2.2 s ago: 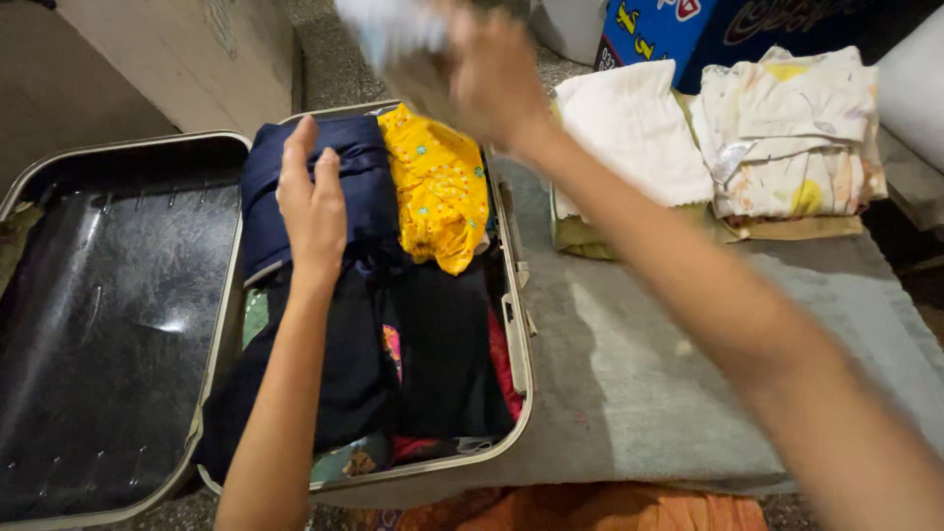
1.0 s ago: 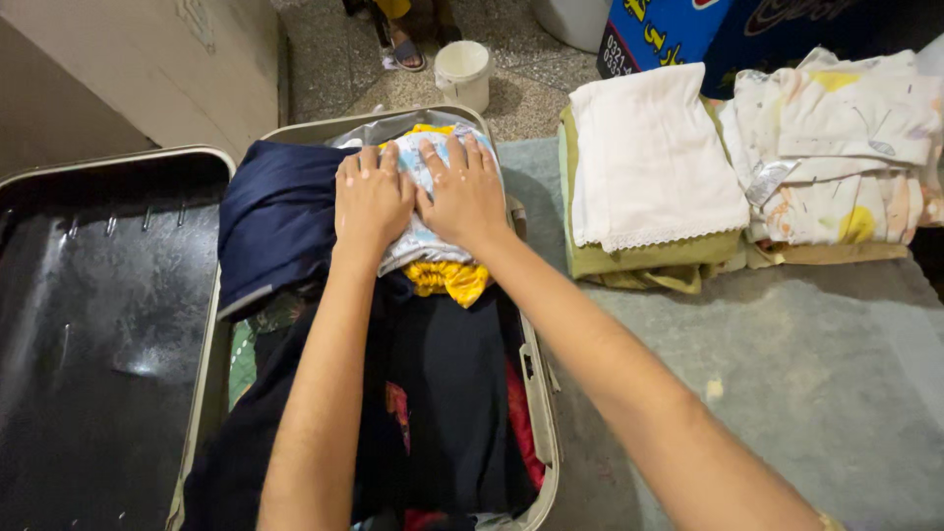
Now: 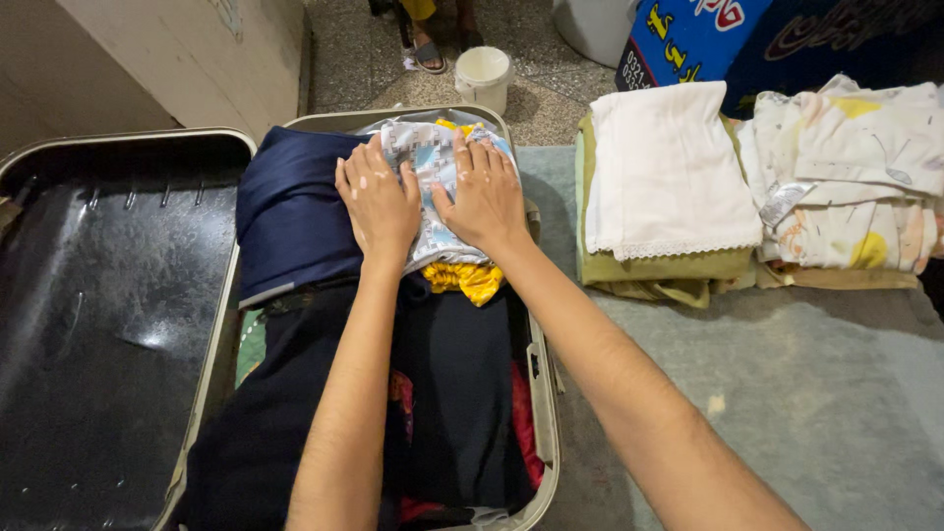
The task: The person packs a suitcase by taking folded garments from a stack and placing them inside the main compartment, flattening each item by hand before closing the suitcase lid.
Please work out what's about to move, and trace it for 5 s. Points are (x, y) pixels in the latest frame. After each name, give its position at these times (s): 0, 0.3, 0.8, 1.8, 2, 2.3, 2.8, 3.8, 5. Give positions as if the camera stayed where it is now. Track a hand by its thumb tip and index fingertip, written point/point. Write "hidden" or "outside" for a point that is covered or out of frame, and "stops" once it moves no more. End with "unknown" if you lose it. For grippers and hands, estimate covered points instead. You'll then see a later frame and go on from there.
blue and grey checkered cloth: (431, 184) (431, 188) (433, 187) (428, 188) (429, 187) (429, 188) (440, 190) (452, 197) (452, 197)
white lace-trimmed garment: (668, 170) (668, 170) (668, 170) (668, 170) (668, 170) (668, 170) (668, 170) (668, 170) (681, 132)
left hand: (407, 166)/(375, 137) (408, 167)/(375, 136) (406, 166)/(375, 136) (403, 164)/(372, 136) (403, 164)/(372, 136) (406, 164)/(373, 136) (439, 170)/(411, 139) (621, 262)/(591, 184) (666, 107)/(664, 115)
right hand: (435, 186)/(464, 131) (435, 187)/(464, 134) (437, 187)/(463, 137) (435, 183)/(459, 135) (435, 182)/(459, 134) (436, 183)/(461, 134) (441, 196)/(457, 141) (598, 348)/(604, 304) (606, 350)/(612, 312)

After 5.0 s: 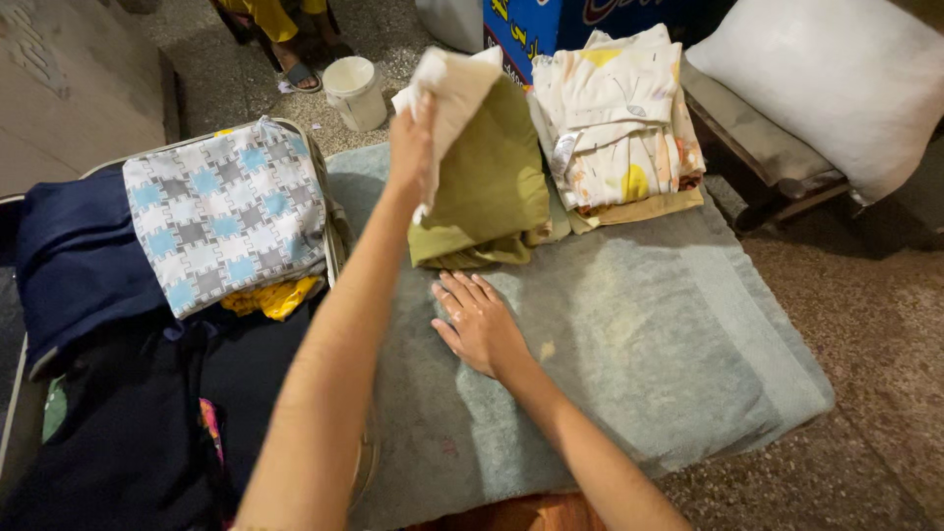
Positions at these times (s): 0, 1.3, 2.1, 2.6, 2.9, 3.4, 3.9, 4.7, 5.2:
white lace-trimmed garment: (447, 111) (132, 432) (99, 474) (133, 464) (140, 463) (137, 465) (119, 469) (82, 468) (82, 468)
olive green garment: (487, 184) (487, 184) (487, 184) (487, 184) (487, 184) (487, 184) (487, 184) (487, 184) (477, 156)
left hand: (429, 91)/(443, 97) (30, 445)/(31, 402) outside (134, 449)/(101, 411) (143, 448)/(105, 420) (143, 451)/(109, 428) outside/(158, 500) (262, 473)/(230, 411) (372, 313)/(370, 260)
right hand: (436, 322)/(438, 286) (190, 388)/(196, 326) (74, 435)/(76, 360) (131, 447)/(115, 377) (138, 448)/(115, 382) (139, 451)/(113, 385) (129, 457)/(115, 385) (449, 259)/(424, 203) (465, 204)/(443, 179)

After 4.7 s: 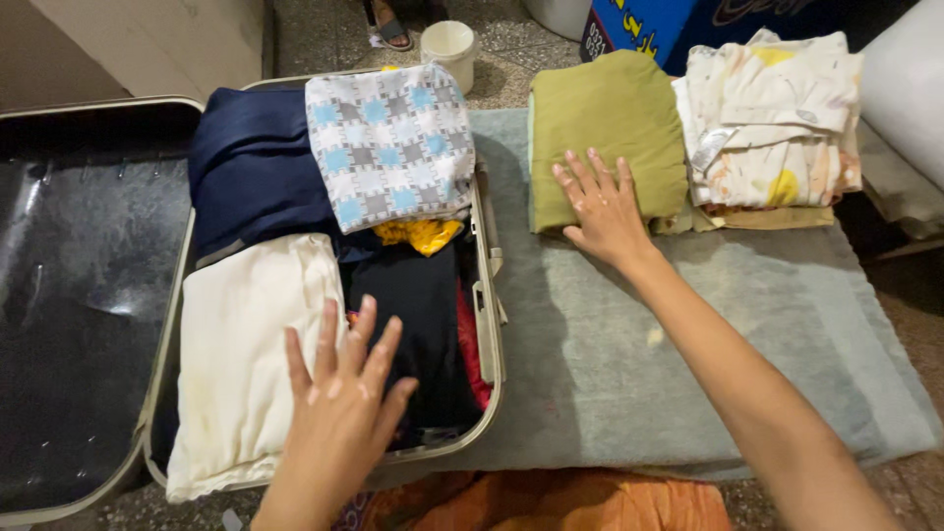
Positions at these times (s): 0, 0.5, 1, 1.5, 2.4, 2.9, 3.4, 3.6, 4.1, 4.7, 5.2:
olive green garment: (608, 136) (611, 131) (612, 121) (630, 119) (646, 272) (632, 299) (454, 266) (416, 288) (396, 295) (404, 325) (395, 318)
left hand: (409, 385)/(391, 321) (535, 256)/(518, 210) (588, 140)/(583, 154) (629, 102)/(626, 83) (600, 285)/(620, 230) (580, 292)/(578, 239) (399, 262)/(401, 243) (360, 304)/(368, 296) (325, 325)/(329, 295) (341, 327)/(344, 289) (349, 285)/(300, 225)
right hand: (566, 228)/(558, 167) (599, 175)/(581, 147) (594, 187)/(594, 154) (715, 173)/(666, 166) (704, 264)/(634, 238) (729, 284)/(656, 253) (584, 164)/(518, 168) (488, 212)/(459, 203) (442, 229)/(483, 178) (418, 286)/(406, 207) (401, 305)/(403, 203)

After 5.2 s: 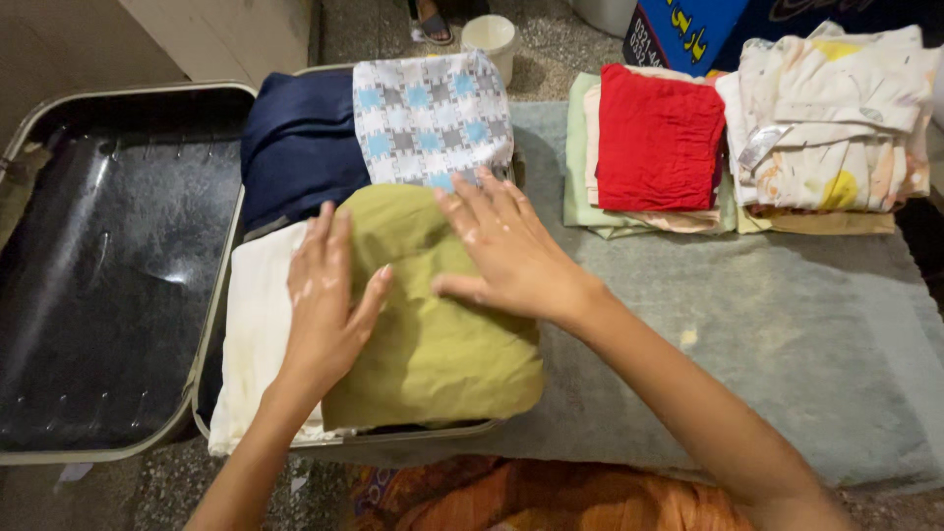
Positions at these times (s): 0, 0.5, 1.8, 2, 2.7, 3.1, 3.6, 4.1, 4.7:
olive green garment: (432, 310) (435, 323) (442, 335) (440, 335) (434, 322) (449, 336) stops
red and maroon printed clothing: (659, 139) (659, 139) (659, 139) (659, 139) (659, 139) (659, 139) (671, 139) (729, 111) (408, 246)
left hand: (389, 275)/(346, 213) (445, 284)/(421, 220) (450, 292)/(406, 230) (450, 292)/(406, 232) (451, 396)/(395, 301) (453, 396)/(394, 306) (451, 393)/(395, 303) (448, 391)/(392, 304) (331, 310)/(345, 269)
right hand: (438, 296)/(446, 196) (461, 378)/(451, 245) (496, 379)/(469, 252) (492, 375)/(467, 252) (488, 401)/(478, 290) (575, 229)/(625, 162) (616, 170)/(649, 127) (742, 106)/(748, 74) (502, 220)/(462, 209)

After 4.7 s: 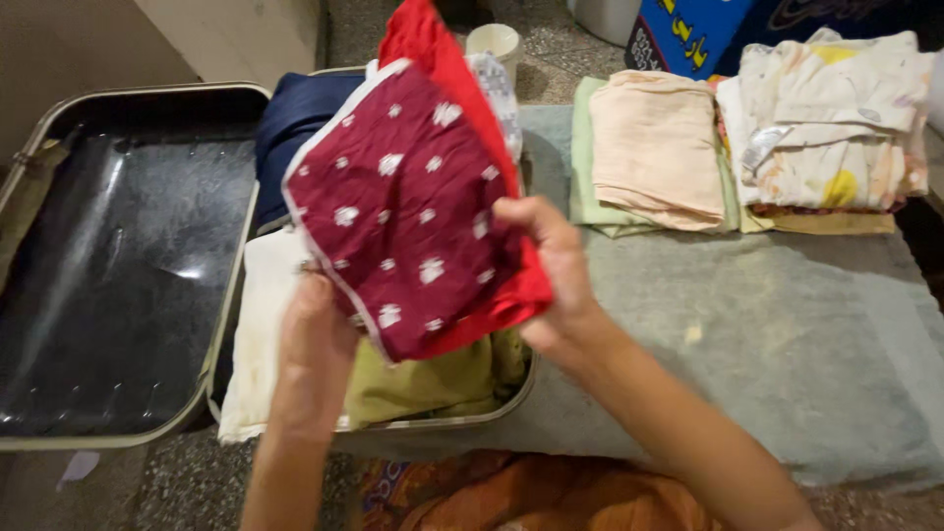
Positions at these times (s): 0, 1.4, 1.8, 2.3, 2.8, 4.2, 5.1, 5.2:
red and maroon printed clothing: (413, 207) (310, 300) (312, 307) (328, 304) stops
pale peach garment: (656, 150) (656, 150) (656, 150) (656, 150) (668, 142) (656, 331) (643, 266) (591, 260)
left hand: (337, 285)/(350, 248) (326, 282)/(275, 247) (326, 283)/(276, 249) (310, 292)/(263, 256) (300, 298)/(256, 261) (605, 357)/(612, 341) (603, 308)/(589, 264) (536, 304)/(524, 256)
right hand: (504, 197)/(465, 188) (378, 346)/(352, 214) (370, 345)/(353, 219) (416, 330)/(403, 262) (604, 209)/(640, 150) (622, 331)/(640, 283) (650, 268)/(662, 189) (579, 267)/(600, 171)

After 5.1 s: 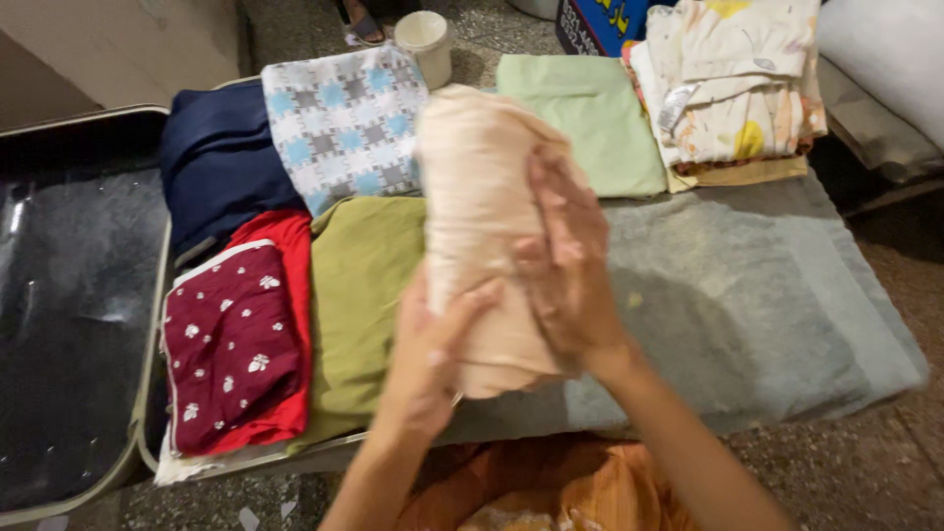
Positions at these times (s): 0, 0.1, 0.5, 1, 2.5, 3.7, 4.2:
pale peach garment: (494, 243) (424, 247) (317, 304) (332, 302) (370, 297) (358, 287) (355, 280)
left hand: (492, 288)/(482, 246) (420, 295)/(413, 248) (298, 347)/(299, 311) (252, 288)/(195, 257) (363, 248)/(310, 196) (406, 336)/(359, 250) (409, 330)/(357, 250)
right hand: (522, 242)/(534, 162) (446, 252)/(463, 153) (299, 322)/(308, 216) (322, 306)/(340, 210) (413, 368)/(385, 223) (436, 384)/(399, 261) (377, 284)/(376, 210)

